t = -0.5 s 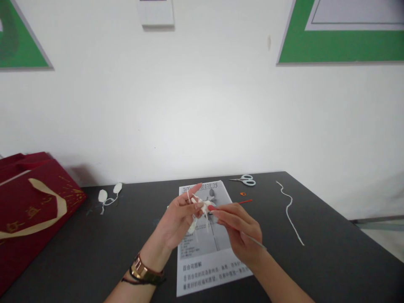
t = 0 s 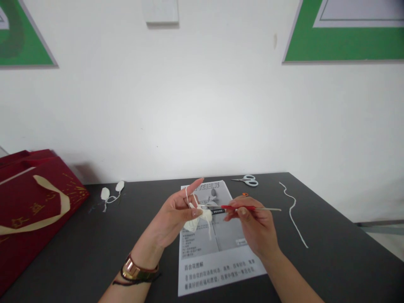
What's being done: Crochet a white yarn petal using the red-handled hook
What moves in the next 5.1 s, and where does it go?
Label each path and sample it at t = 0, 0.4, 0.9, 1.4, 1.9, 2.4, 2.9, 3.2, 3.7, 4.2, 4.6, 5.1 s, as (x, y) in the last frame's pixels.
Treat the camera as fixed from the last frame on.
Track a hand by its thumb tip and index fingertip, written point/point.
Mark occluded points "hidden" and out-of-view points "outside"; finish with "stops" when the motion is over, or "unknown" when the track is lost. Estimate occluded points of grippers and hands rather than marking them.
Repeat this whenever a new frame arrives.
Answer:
red-handled crochet hook: (240, 208) (241, 209) (227, 201) (230, 201) (238, 203) (242, 208) (240, 213) (238, 220) (233, 203) (223, 220) (231, 204) (242, 207)
white crocheted petal in progress: (205, 215) (202, 222) (210, 213) (215, 214) (215, 220) (213, 219) (211, 217) (210, 213) (214, 210) (214, 205) (216, 214) (218, 224)
left hand: (201, 210)/(201, 181) (198, 218)/(204, 188) (208, 211)/(210, 198) (213, 213)/(210, 188) (214, 219)/(212, 193) (212, 218)/(211, 194) (210, 216)/(210, 211) (209, 213)/(207, 201) (212, 211)/(210, 193) (210, 206)/(208, 189) (212, 216)/(212, 194) (213, 226)/(214, 201)
right hand: (239, 208)/(234, 206) (242, 209)/(237, 209) (231, 197)/(226, 198) (234, 195)/(229, 198) (239, 196)/(236, 202) (241, 203)/(235, 209) (237, 210)/(230, 214) (232, 219)/(225, 218) (235, 196)/(232, 199) (224, 229)/(214, 220) (235, 198)/(230, 201) (244, 200)/(238, 209)

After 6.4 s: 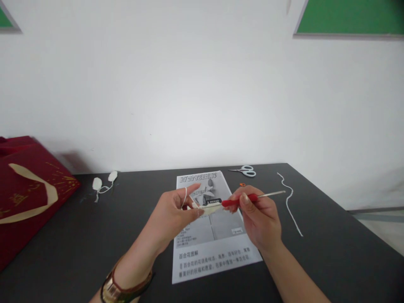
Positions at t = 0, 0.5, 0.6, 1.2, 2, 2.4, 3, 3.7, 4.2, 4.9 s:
red-handled crochet hook: (240, 199) (239, 218) (235, 222) (232, 208) (229, 205) (218, 219) (228, 211) (223, 215) (231, 219) (242, 195)
white crocheted petal in progress: (211, 209) (210, 204) (210, 203) (207, 192) (205, 187) (206, 190) (206, 191) (202, 199) (204, 193) (212, 201)
left hand: (207, 211)/(205, 193) (203, 207)/(200, 206) (202, 205)/(198, 208) (201, 196)/(197, 192) (199, 188)/(187, 174) (198, 192)/(190, 171) (196, 191)/(186, 169) (197, 190)/(192, 172) (195, 190)/(189, 169) (203, 206)/(206, 193)
right hand: (241, 194)/(233, 200) (231, 219)/(223, 217) (229, 224)/(220, 221) (228, 208)/(221, 203) (223, 206)/(219, 199) (218, 222)/(208, 211) (221, 210)/(216, 200) (222, 222)/(211, 216) (226, 216)/(217, 210) (243, 187)/(235, 195)

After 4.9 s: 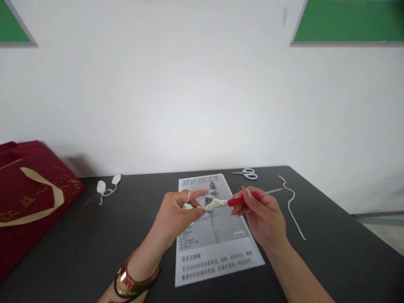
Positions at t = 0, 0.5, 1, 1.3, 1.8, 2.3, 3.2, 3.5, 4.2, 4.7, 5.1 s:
red-handled crochet hook: (243, 199) (227, 196) (230, 197) (235, 195) (232, 199) (229, 211) (240, 204) (242, 206) (239, 208) (235, 204) (234, 205)
white crocheted petal in progress: (214, 204) (212, 200) (215, 196) (213, 194) (208, 194) (207, 193) (202, 212) (199, 217) (206, 204) (210, 195) (210, 194)
left hand: (205, 209)/(207, 196) (207, 202)/(211, 183) (203, 203)/(209, 181) (206, 198)/(204, 180) (206, 197)/(202, 180) (203, 194)/(202, 178) (196, 207)/(202, 185) (197, 214)/(208, 189) (202, 199)/(204, 184) (202, 193)/(194, 174) (202, 193)/(195, 174)
right hand: (243, 191)/(236, 198) (230, 189)/(225, 194) (228, 191)/(226, 195) (234, 191)/(227, 192) (229, 196)/(224, 193) (226, 213)/(219, 206) (239, 203)/(233, 201) (240, 206)/(233, 204) (234, 207)/(228, 205) (231, 205)/(227, 200) (231, 204)/(226, 200)

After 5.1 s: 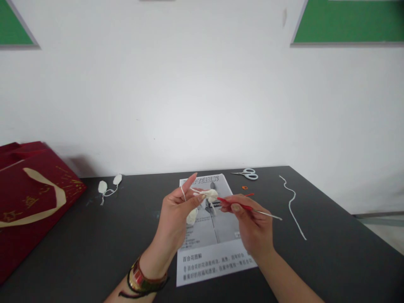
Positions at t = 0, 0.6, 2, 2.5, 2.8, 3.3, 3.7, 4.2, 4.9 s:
red-handled crochet hook: (235, 205) (236, 207) (236, 202) (241, 204) (243, 206) (243, 208) (243, 201) (231, 194) (236, 199)
white crocheted petal in progress: (211, 194) (211, 197) (206, 200) (205, 208) (204, 214) (202, 222) (204, 225) (217, 203) (223, 219)
left hand: (203, 193)/(196, 175) (206, 195)/(196, 177) (200, 198)/(200, 180) (198, 203)/(202, 187) (197, 210)/(204, 192) (195, 218)/(205, 198) (198, 219)/(206, 204) (207, 207)/(212, 194) (200, 208)/(194, 227)
right hand: (232, 204)/(227, 201) (233, 205)/(228, 199) (236, 202)/(231, 198) (238, 204)/(233, 202) (241, 207)/(235, 207) (242, 210)/(237, 211) (245, 198)/(239, 200) (233, 189)/(230, 191) (234, 192)/(233, 196)

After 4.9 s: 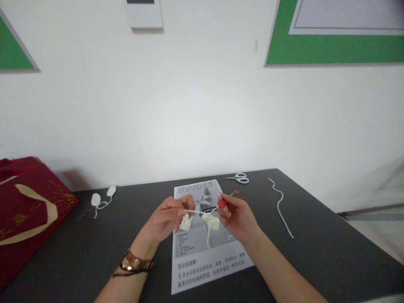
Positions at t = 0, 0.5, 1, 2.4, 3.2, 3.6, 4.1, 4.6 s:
red-handled crochet hook: (223, 202) (220, 201) (219, 200) (225, 203) (228, 205) (229, 205) (217, 200) (210, 204)
white crocheted petal in progress: (212, 221) (199, 210) (206, 205) (197, 206) (192, 224) (188, 230) (205, 213) (208, 214)
small white yarn bundle: (186, 222) (184, 225) (189, 234) (182, 232) stops
left hand: (189, 211)/(184, 230) (200, 214)/(208, 195) (201, 204)/(194, 184) (191, 204)/(192, 184) (187, 219)/(197, 196) (185, 225)/(195, 204) (204, 210)/(205, 194) (206, 211)/(209, 197)
right hand: (221, 196)/(221, 199) (220, 194)/(219, 198) (221, 195)/(218, 195) (226, 202)/(221, 200) (229, 204)/(223, 206) (230, 204)/(225, 207) (220, 194)/(215, 197) (214, 198)/(208, 198)

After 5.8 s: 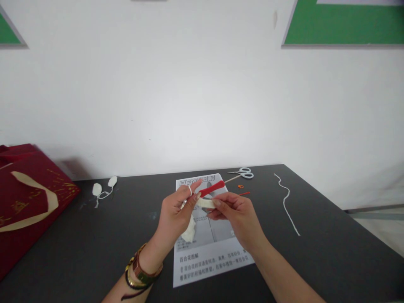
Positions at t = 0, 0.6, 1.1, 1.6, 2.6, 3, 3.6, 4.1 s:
right hand: (213, 199)/(212, 201) (225, 195)/(216, 188) (219, 198)/(216, 203) (224, 196)/(215, 203) (220, 205)/(215, 205) (219, 205)/(215, 206) (219, 206)/(214, 204) (217, 206)/(214, 207)

